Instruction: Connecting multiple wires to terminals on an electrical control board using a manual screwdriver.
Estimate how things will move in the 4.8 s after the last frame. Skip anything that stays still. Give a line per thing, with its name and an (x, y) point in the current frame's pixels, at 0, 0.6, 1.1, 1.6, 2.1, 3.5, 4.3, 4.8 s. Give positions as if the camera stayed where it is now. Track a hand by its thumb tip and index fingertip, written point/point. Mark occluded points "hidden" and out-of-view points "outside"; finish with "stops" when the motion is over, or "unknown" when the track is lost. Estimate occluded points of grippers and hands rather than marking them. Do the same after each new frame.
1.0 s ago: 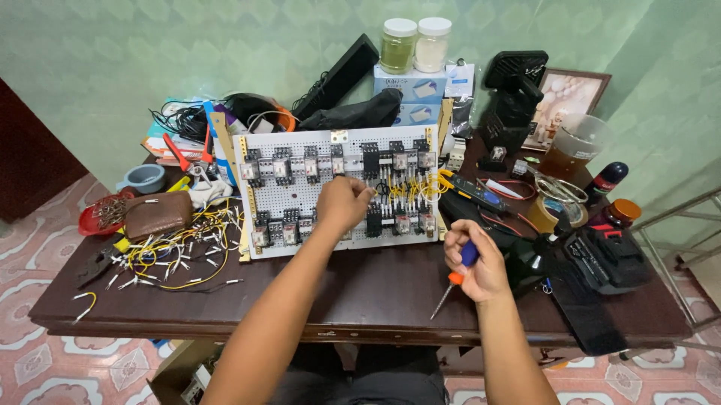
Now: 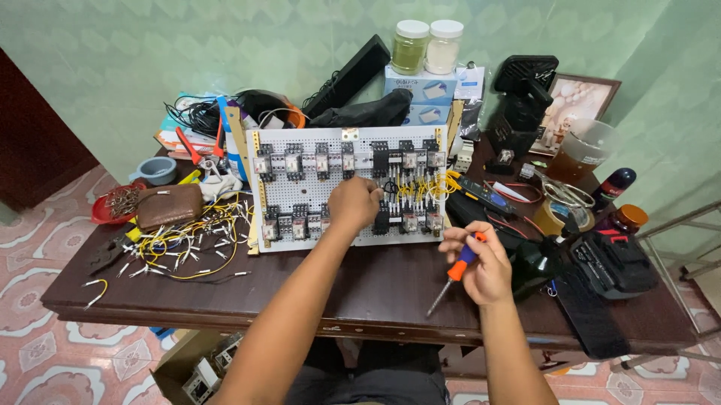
blue and orange screwdriver: (456, 271) (453, 204) (407, 182) (387, 193) hidden (381, 184) (385, 184) (387, 184)
right hand: (469, 241)/(470, 230) (462, 198)/(472, 198) (400, 176)/(401, 175) (381, 191)/(375, 182) (380, 184)/(389, 183) (385, 189)/(380, 185) (380, 194)/(382, 192) (386, 199)/(386, 193)

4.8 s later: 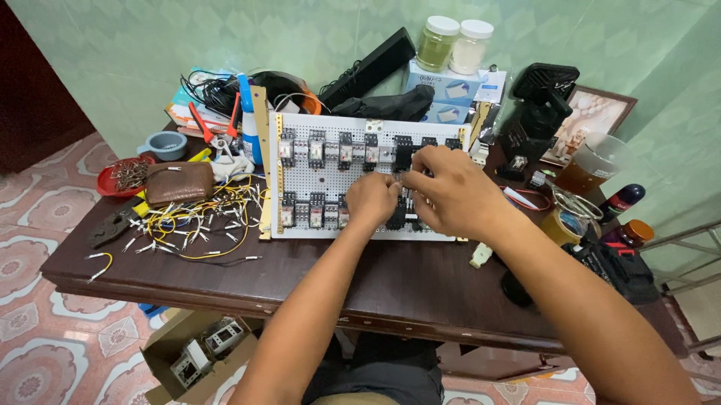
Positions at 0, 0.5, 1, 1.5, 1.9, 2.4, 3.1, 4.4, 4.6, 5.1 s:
right hand: (413, 193)/(414, 187) (417, 186)/(413, 183) (416, 184)/(414, 181) (419, 182)/(415, 180) (415, 186)/(410, 180) (424, 184)/(410, 177) (422, 185)/(405, 169) (422, 184)/(414, 175) (423, 185)/(413, 175) (419, 186)/(405, 174)

